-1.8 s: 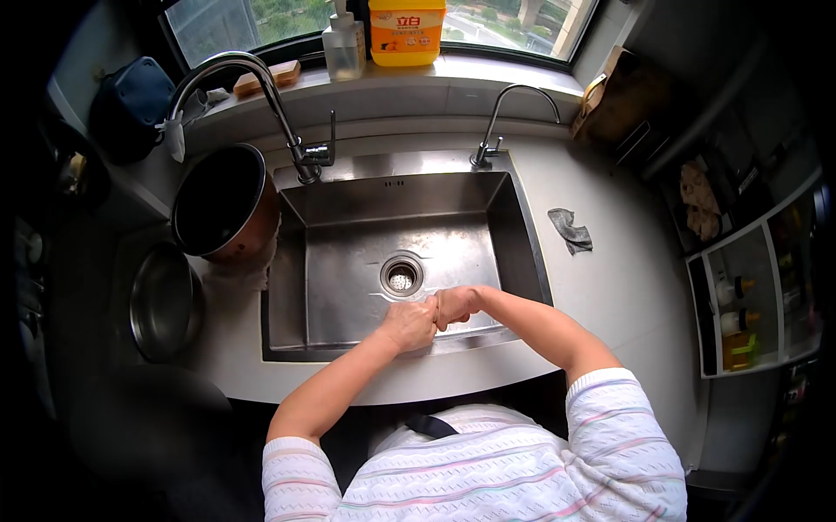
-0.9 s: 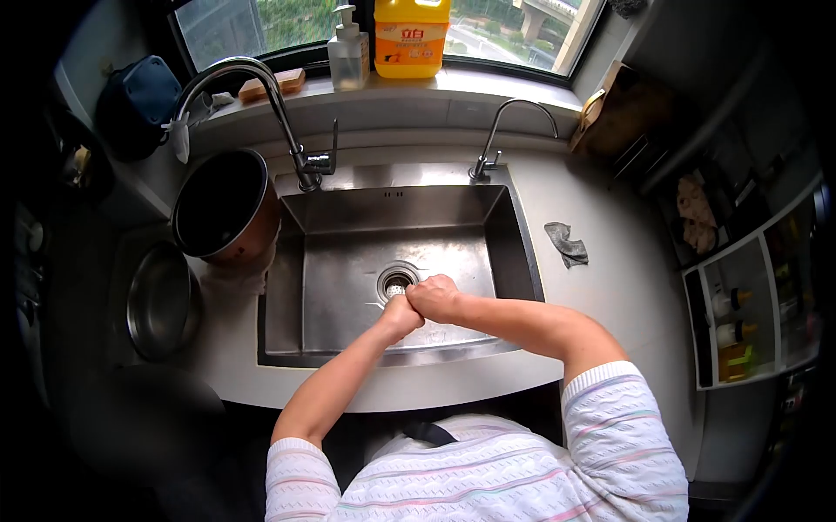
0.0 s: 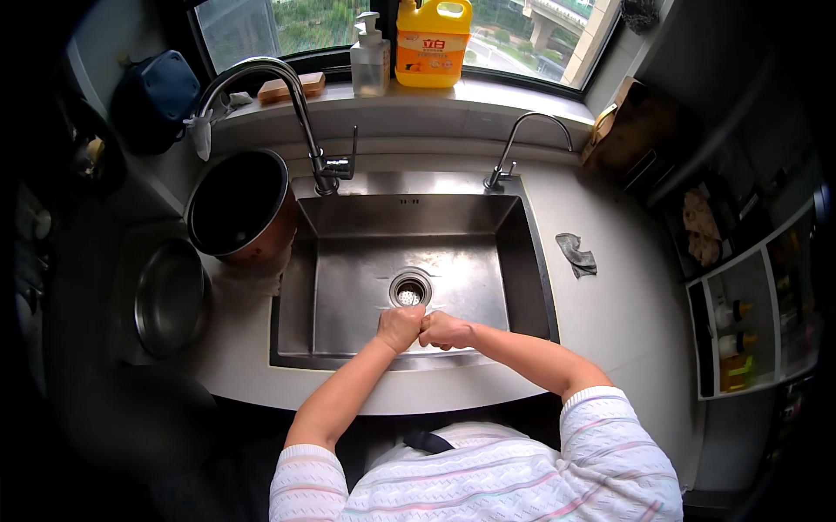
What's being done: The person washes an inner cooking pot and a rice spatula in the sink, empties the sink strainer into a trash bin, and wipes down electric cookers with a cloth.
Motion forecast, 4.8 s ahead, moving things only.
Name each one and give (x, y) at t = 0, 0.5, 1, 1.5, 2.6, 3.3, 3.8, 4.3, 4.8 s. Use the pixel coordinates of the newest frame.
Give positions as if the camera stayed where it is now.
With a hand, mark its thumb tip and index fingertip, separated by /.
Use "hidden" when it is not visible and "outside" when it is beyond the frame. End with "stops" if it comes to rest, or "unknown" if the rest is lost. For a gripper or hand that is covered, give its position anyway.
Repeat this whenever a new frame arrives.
beige cleaning cloth: (423, 324) (390, 316) (293, 356) (337, 466) outside outside outside hidden hidden
left hand: (422, 321)/(416, 318) (387, 328)/(390, 313) (263, 355)/(268, 338) (304, 475)/(302, 454) outside outside unknown
right hand: (422, 343)/(425, 338) (405, 311)/(398, 301) (346, 357)/(336, 351) (354, 446)/(350, 437) outside outside outside (135, 513)/(137, 512) (112, 492)/(113, 487)

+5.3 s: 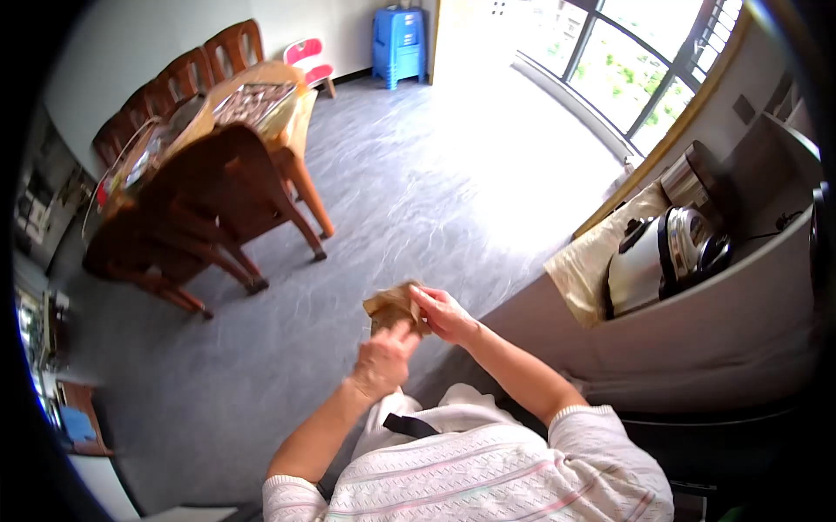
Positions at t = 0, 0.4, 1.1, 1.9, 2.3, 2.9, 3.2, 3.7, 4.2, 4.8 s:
beige cleaning cloth: (395, 308) (450, 210) (505, 134) (728, 146) (700, 153) (703, 159) hidden hidden hidden (713, 190)
left hand: (405, 351)/(418, 335) (428, 213)/(437, 192) (494, 119)/(500, 122) (603, 131)/(602, 135) (628, 140)/(627, 144) (680, 132)/(684, 135) (708, 153)/(711, 156) (707, 155)/(710, 156) (707, 155)/(710, 160) (705, 162)/(710, 165)
right hand: (412, 290)/(399, 295) (456, 213)/(448, 213) (511, 142)/(508, 141) (736, 144)/(736, 145) (700, 151)/(710, 159) (703, 159)/(709, 161) (707, 165)/(712, 167) (712, 168)/(714, 172) (718, 177)/(724, 182) (711, 182)/(717, 198)

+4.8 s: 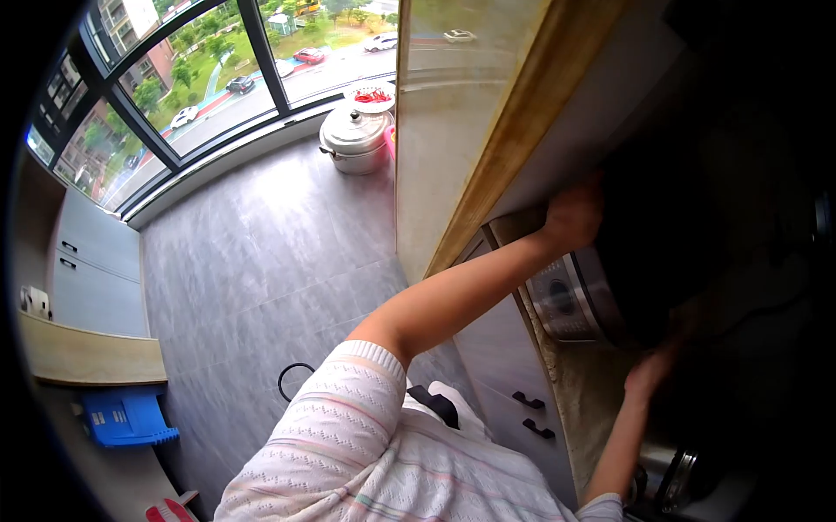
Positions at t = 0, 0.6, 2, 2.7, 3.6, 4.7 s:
beige cleaning cloth: (679, 326) hidden hidden hidden (614, 358) hidden
left hand: (595, 201)/(601, 185) (595, 192)/(596, 175) (594, 202)/(601, 187) (524, 245)/(536, 236) (653, 224)/(642, 196) (637, 232)/(647, 220)
right hand: (679, 333)/(683, 315) (701, 292)/(693, 275) (579, 240)/(594, 206) (504, 242)/(509, 223) (630, 363)/(631, 350) (644, 332)/(639, 321)

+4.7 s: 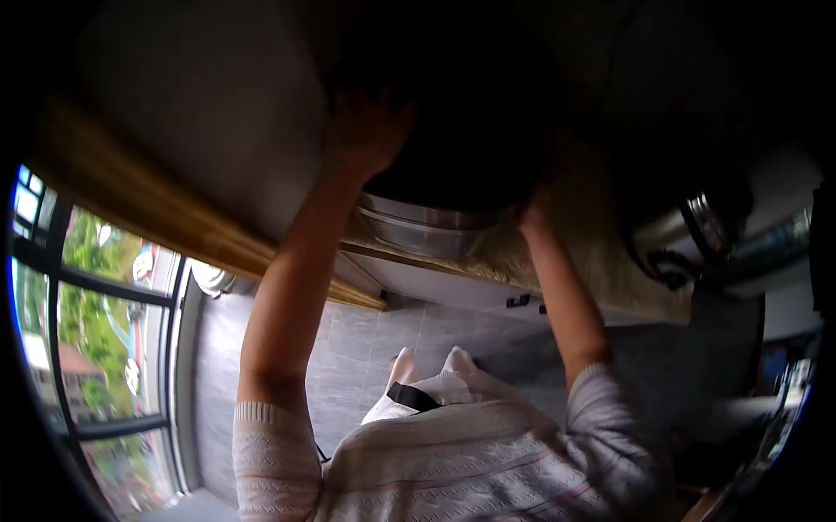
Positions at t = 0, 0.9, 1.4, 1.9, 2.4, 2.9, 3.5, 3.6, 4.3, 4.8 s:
beige cleaning cloth: hidden (490, 243) (677, 222) (746, 229) (710, 195) (723, 286) (672, 284) (679, 244) (632, 181) (648, 190)
left hand: (403, 122)/(404, 99) (410, 100)/(391, 78) (397, 100)/(384, 79) (386, 95)/(379, 82) (367, 95)/(363, 83) (375, 94)/(364, 78) (662, 277)/(667, 277) (677, 253)/(680, 249) (636, 177)/(628, 174) (652, 188)/(641, 179)
right hand: (529, 166)/(516, 160) (511, 231)/(520, 209) (697, 218)/(699, 209) (742, 235)/(736, 239) (700, 209)/(699, 198) (732, 277)/(733, 268) (749, 260)/(750, 244) (764, 201)/(763, 189) (745, 169)/(736, 179) (745, 169)/(739, 182)

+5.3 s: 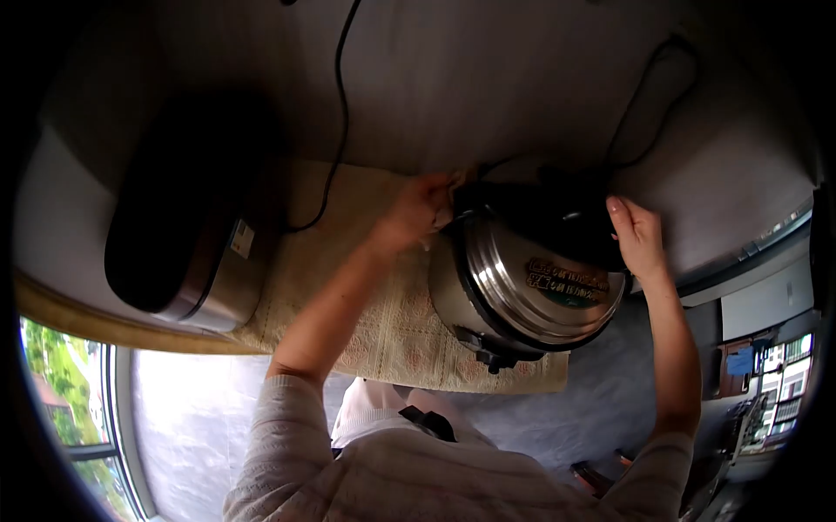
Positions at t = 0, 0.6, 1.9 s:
beige cleaning cloth: (451, 196) hidden (619, 332)
left hand: (448, 190)/(459, 185) (588, 184)/(587, 184) (614, 335)/(665, 303)
right hand: (610, 197)/(611, 221) (610, 194)/(614, 220) (622, 314)/(637, 301)

